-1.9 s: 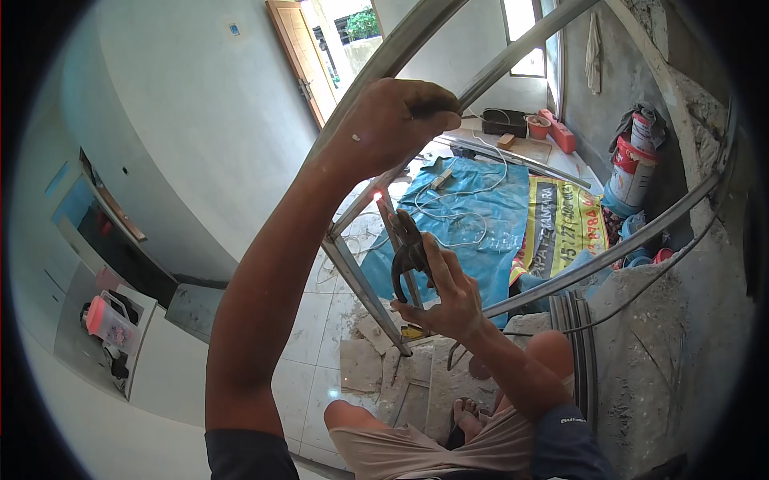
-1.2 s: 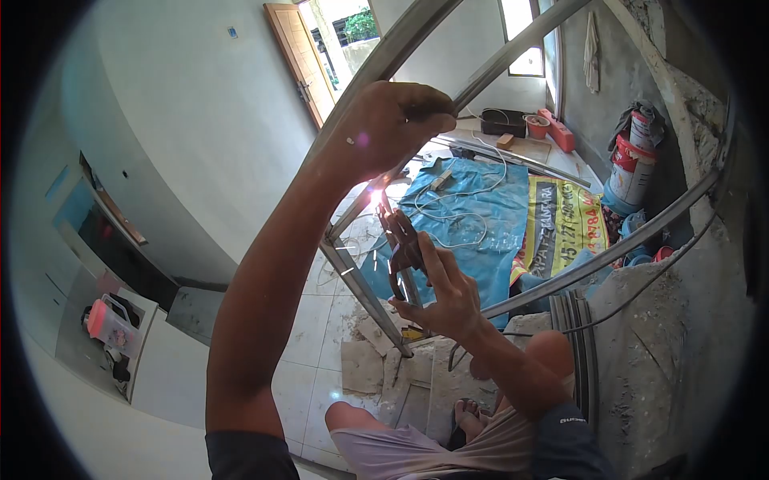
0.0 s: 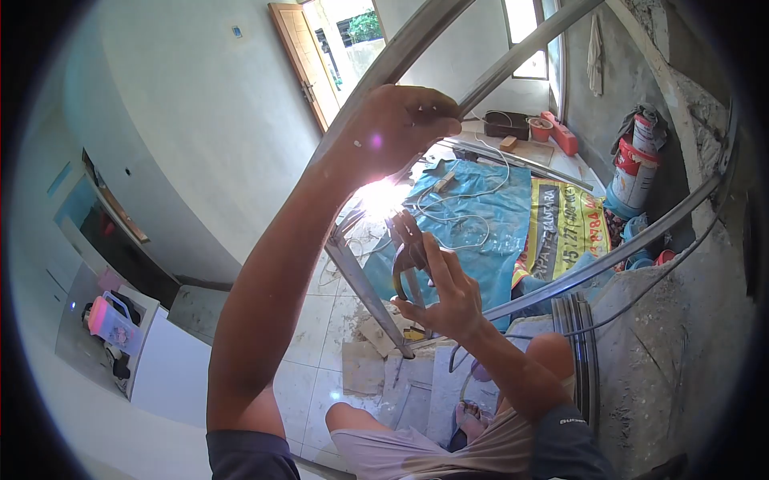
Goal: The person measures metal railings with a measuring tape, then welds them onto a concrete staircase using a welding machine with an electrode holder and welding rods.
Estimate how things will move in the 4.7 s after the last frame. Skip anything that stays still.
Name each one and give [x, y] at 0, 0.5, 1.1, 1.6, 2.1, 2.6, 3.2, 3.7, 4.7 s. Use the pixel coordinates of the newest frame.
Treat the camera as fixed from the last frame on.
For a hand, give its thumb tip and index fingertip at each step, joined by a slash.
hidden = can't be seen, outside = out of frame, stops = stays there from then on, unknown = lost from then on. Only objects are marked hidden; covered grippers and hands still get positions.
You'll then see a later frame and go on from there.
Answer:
black electrode holder: [410, 245] [415, 244] [408, 241] [406, 242] [416, 241] [409, 242] [407, 239] [438, 243] [461, 261]
short welding rod: hidden hidden hidden hidden hidden hidden hidden [368, 130] [354, 292]
left hand: [453, 129]/[446, 120] [450, 130]/[445, 119] [454, 129]/[450, 115] [454, 130]/[446, 119] [451, 131]/[449, 117] [454, 133]/[446, 118] [455, 131]/[449, 120] [367, 59]/[366, 37] [358, 295]/[353, 291]
right hand: [394, 302]/[431, 233] [397, 303]/[437, 236] [392, 301]/[430, 230] [392, 301]/[429, 232] [397, 300]/[437, 231] [392, 301]/[432, 229] [393, 299]/[430, 229] [408, 297]/[456, 229] [434, 289]/[471, 246]

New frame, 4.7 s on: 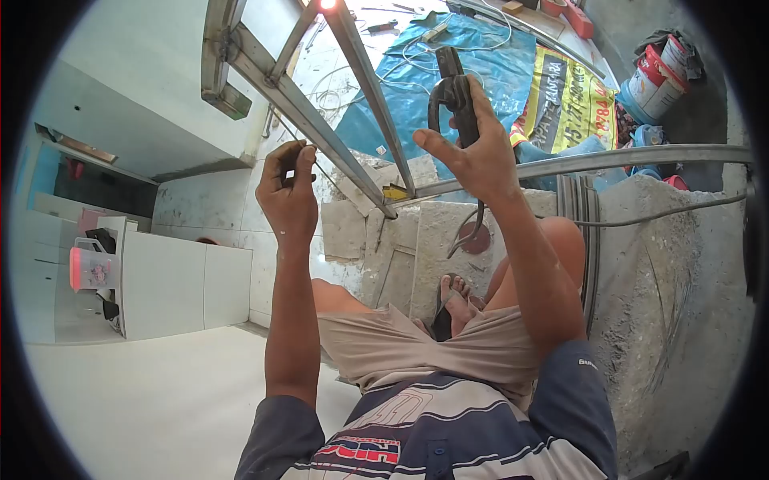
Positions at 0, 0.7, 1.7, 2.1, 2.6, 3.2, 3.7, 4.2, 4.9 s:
black electrode holder: [457, 102] [504, 82] [501, 83] [464, 127] [429, 126] [453, 104] [459, 101] [378, 169] [491, 128]
short welding rod: [303, 148] [324, 178] hidden hidden hidden hidden [420, 194] [354, 270] [159, 260]
long welding rod: hidden hidden hidden hidden [682, 313] [653, 295] [565, 251] [343, 244] [203, 281]
left hand: [308, 150]/[303, 146] [337, 157]/[329, 156] [471, 131]/[468, 118] [458, 121]/[474, 123] [419, 124]/[441, 131] [455, 141]/[455, 145] [443, 168]/[462, 148] [352, 229]/[370, 193] [152, 310]/[168, 278]
right hand: [415, 138]/[470, 85] [457, 111]/[525, 75] [507, 130]/[531, 105] [595, 199]/[609, 186] [682, 306]/[686, 305] [721, 302]/[725, 305] [492, 203]/[489, 186] [357, 224]/[375, 180] [494, 134]/[497, 95]

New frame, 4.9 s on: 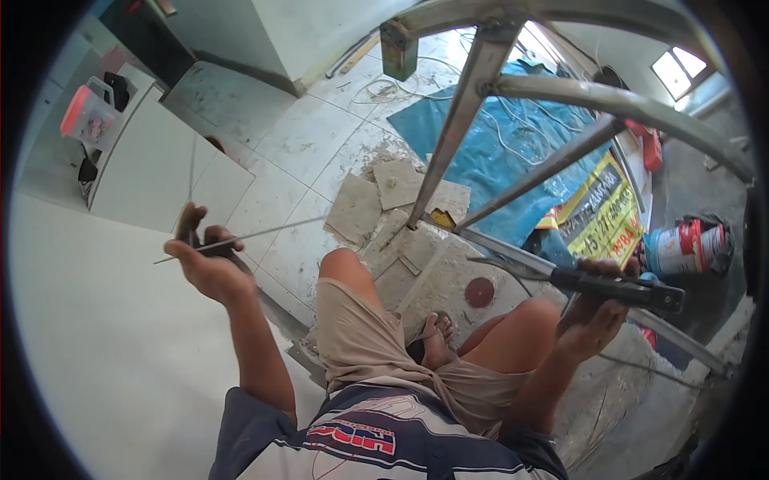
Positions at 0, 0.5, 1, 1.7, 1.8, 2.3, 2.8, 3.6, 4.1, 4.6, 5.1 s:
black electrode holder: [615, 289] [616, 253] [594, 307] [474, 460] [427, 441] [299, 376] [278, 396] [269, 350] [299, 324] outside hidden
short welding rod: [192, 180] outside [298, 1] outside outside outside hidden hidden hidden hidden hidden
long welding rod: [243, 236] [221, 2] [324, 14] outside outside outside [110, 94] hidden hidden hidden hidden
left hand: [159, 249]/[192, 204] [114, 31]/[152, 7] [292, 3]/[295, 4] outside outside outside unknown
right hand: [623, 308]/[626, 262] [647, 270]/[626, 217] [600, 212]/[614, 220] [467, 378]/[485, 442] [333, 339]/[413, 433] [116, 293]/[219, 395] [74, 313]/[87, 420] unknown

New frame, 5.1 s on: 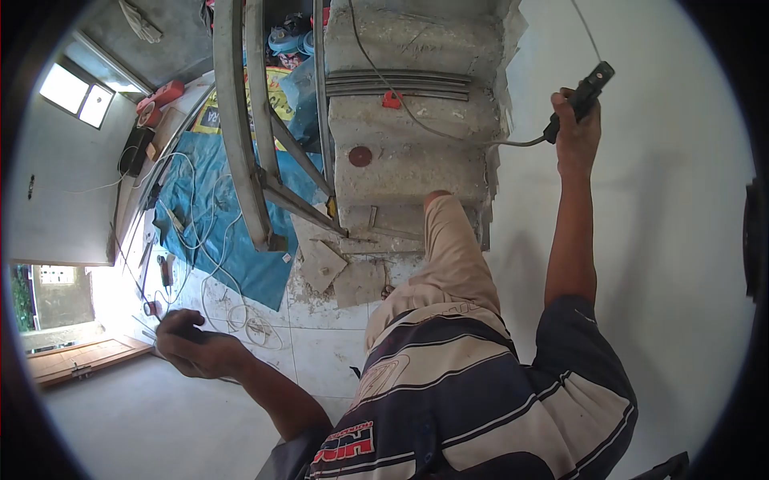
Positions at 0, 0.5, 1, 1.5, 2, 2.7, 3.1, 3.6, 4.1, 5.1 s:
black electrode holder: [579, 102] [495, 76] [472, 81] [469, 87] stops
short welding rod: [132, 276] [353, 189] [366, 157] [371, 172] [366, 217] [348, 180] [334, 143] [308, 157] [310, 156] [314, 154]
long welding rod: [585, 29] [482, 18] [490, 48] [475, 54] stops
yellow magnetic welding square: [332, 208] [332, 208] [332, 208] [332, 208] [329, 212] [358, 183] [347, 151] [328, 165] stops
left hand: [160, 345]/[185, 321] [370, 203]/[369, 197] [392, 167]/[382, 161] [391, 175]/[375, 171] [398, 196]/[376, 204] [377, 174]/[360, 171] [351, 149]/[344, 145] [326, 163]/[321, 166] stops
right hand: [559, 93]/[572, 92] [499, 67]/[495, 69] [488, 70]/[500, 70] [387, 102]/[383, 104] [338, 203]/[319, 201] [359, 174]/[352, 176] [353, 142]/[346, 143] [366, 98]/[360, 97] [385, 136]/[377, 132] [380, 127]/[373, 122]

